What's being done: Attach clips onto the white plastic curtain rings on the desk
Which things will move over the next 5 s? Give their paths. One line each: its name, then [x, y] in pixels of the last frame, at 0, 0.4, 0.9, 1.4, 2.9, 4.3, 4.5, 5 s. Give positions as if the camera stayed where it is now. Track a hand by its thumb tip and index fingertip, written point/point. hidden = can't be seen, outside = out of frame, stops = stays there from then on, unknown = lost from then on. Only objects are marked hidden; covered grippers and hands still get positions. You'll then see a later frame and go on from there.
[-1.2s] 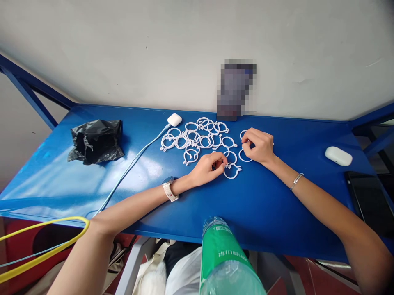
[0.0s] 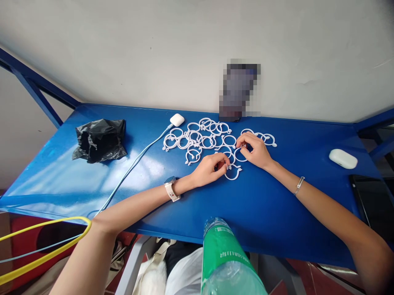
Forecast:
white plastic curtain ring: [241, 154] [241, 153] [238, 154] [237, 151] [233, 156] [236, 152] [235, 153] [235, 158]

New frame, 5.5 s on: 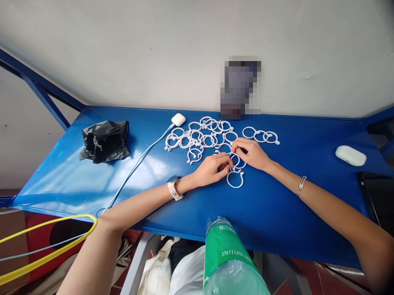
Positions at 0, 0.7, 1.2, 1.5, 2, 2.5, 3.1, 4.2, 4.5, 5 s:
white plastic curtain ring: [239, 161] [239, 161] [239, 161] [239, 161] [239, 161] [239, 161] [239, 162] [236, 154] [237, 154] [235, 161]
white plastic curtain ring: [232, 161] [232, 161] [233, 161] [233, 161] [233, 161] [233, 160] [233, 161] [231, 169] stops
right hand: [237, 147]/[234, 154] [237, 147]/[234, 155] [237, 147]/[234, 154] [237, 147]/[234, 154] [236, 147]/[234, 154] [236, 147]/[234, 154] [239, 149]/[234, 154] [239, 146]/[234, 146] [239, 145]/[236, 144] [236, 148]/[231, 149]

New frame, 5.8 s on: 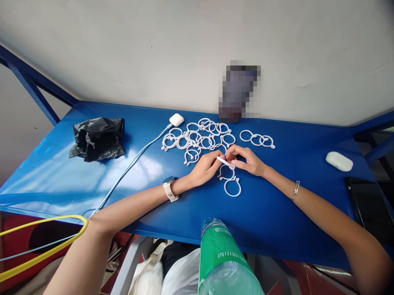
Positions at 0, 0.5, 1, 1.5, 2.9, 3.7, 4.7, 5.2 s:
left hand: [226, 155]/[222, 165] [224, 153]/[222, 164] [227, 159]/[223, 162] [230, 165]/[222, 162] [232, 172]/[224, 170] [233, 174]/[223, 170] [234, 167]/[227, 173] [231, 164]/[228, 174]
right hand: [230, 161]/[227, 160] [227, 165]/[226, 162] [226, 166]/[225, 161] [226, 163]/[226, 160] [227, 160]/[226, 161] [227, 159]/[226, 162] [230, 154]/[224, 153] [231, 154]/[225, 150]

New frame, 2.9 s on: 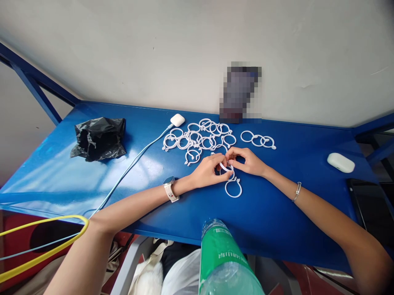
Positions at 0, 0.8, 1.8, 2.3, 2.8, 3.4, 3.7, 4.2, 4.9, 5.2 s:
right hand: [228, 160]/[226, 162] [228, 160]/[227, 162] [231, 154]/[225, 153] [232, 154]/[226, 151] [229, 158]/[225, 156] [226, 158]/[225, 157] [226, 159]/[225, 159] stops

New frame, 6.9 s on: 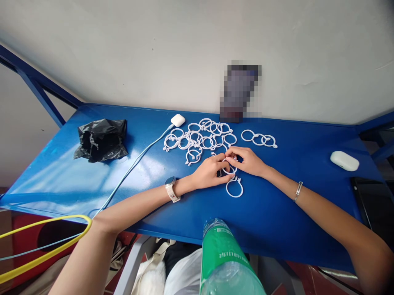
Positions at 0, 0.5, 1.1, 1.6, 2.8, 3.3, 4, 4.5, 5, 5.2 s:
white plastic curtain ring: [230, 166] [229, 166] [229, 166] [229, 166] [228, 160] [228, 159] [224, 156] [225, 157] [224, 157] [228, 153]
left hand: [235, 175]/[229, 173] [235, 176]/[229, 174] [235, 176]/[229, 173] [235, 175]/[229, 173] [232, 162]/[222, 173] [233, 162]/[221, 172] [231, 163]/[221, 168] [231, 164]/[221, 169] [232, 164]/[220, 169] [230, 162]/[225, 164]
right hand: [226, 158]/[226, 160] [226, 158]/[226, 161] [226, 157]/[226, 161] [226, 158]/[226, 160] [232, 152]/[235, 163] [232, 151]/[236, 161] [231, 151]/[229, 154] [230, 153]/[230, 156] [230, 153]/[231, 157] [235, 148]/[233, 152]

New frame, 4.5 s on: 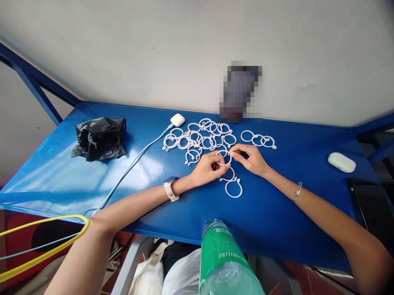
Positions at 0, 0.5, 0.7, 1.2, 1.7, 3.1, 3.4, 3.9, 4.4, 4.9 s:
white plastic curtain ring: [224, 157] [224, 157] [227, 153] [235, 151] [237, 152] [242, 145] stops
left hand: [231, 164]/[220, 170] [231, 164]/[220, 169] [229, 163]/[225, 165] [226, 166]/[229, 169] [227, 171]/[231, 174] [227, 171]/[228, 175] stops
right hand: [230, 154]/[230, 156] [230, 153]/[230, 157] [234, 148]/[233, 153] [252, 132]/[248, 141] [237, 143]/[235, 150] [229, 168]/[232, 168] [229, 168]/[232, 167] [229, 167]/[232, 167] [227, 165]/[232, 166] [226, 164]/[232, 165]

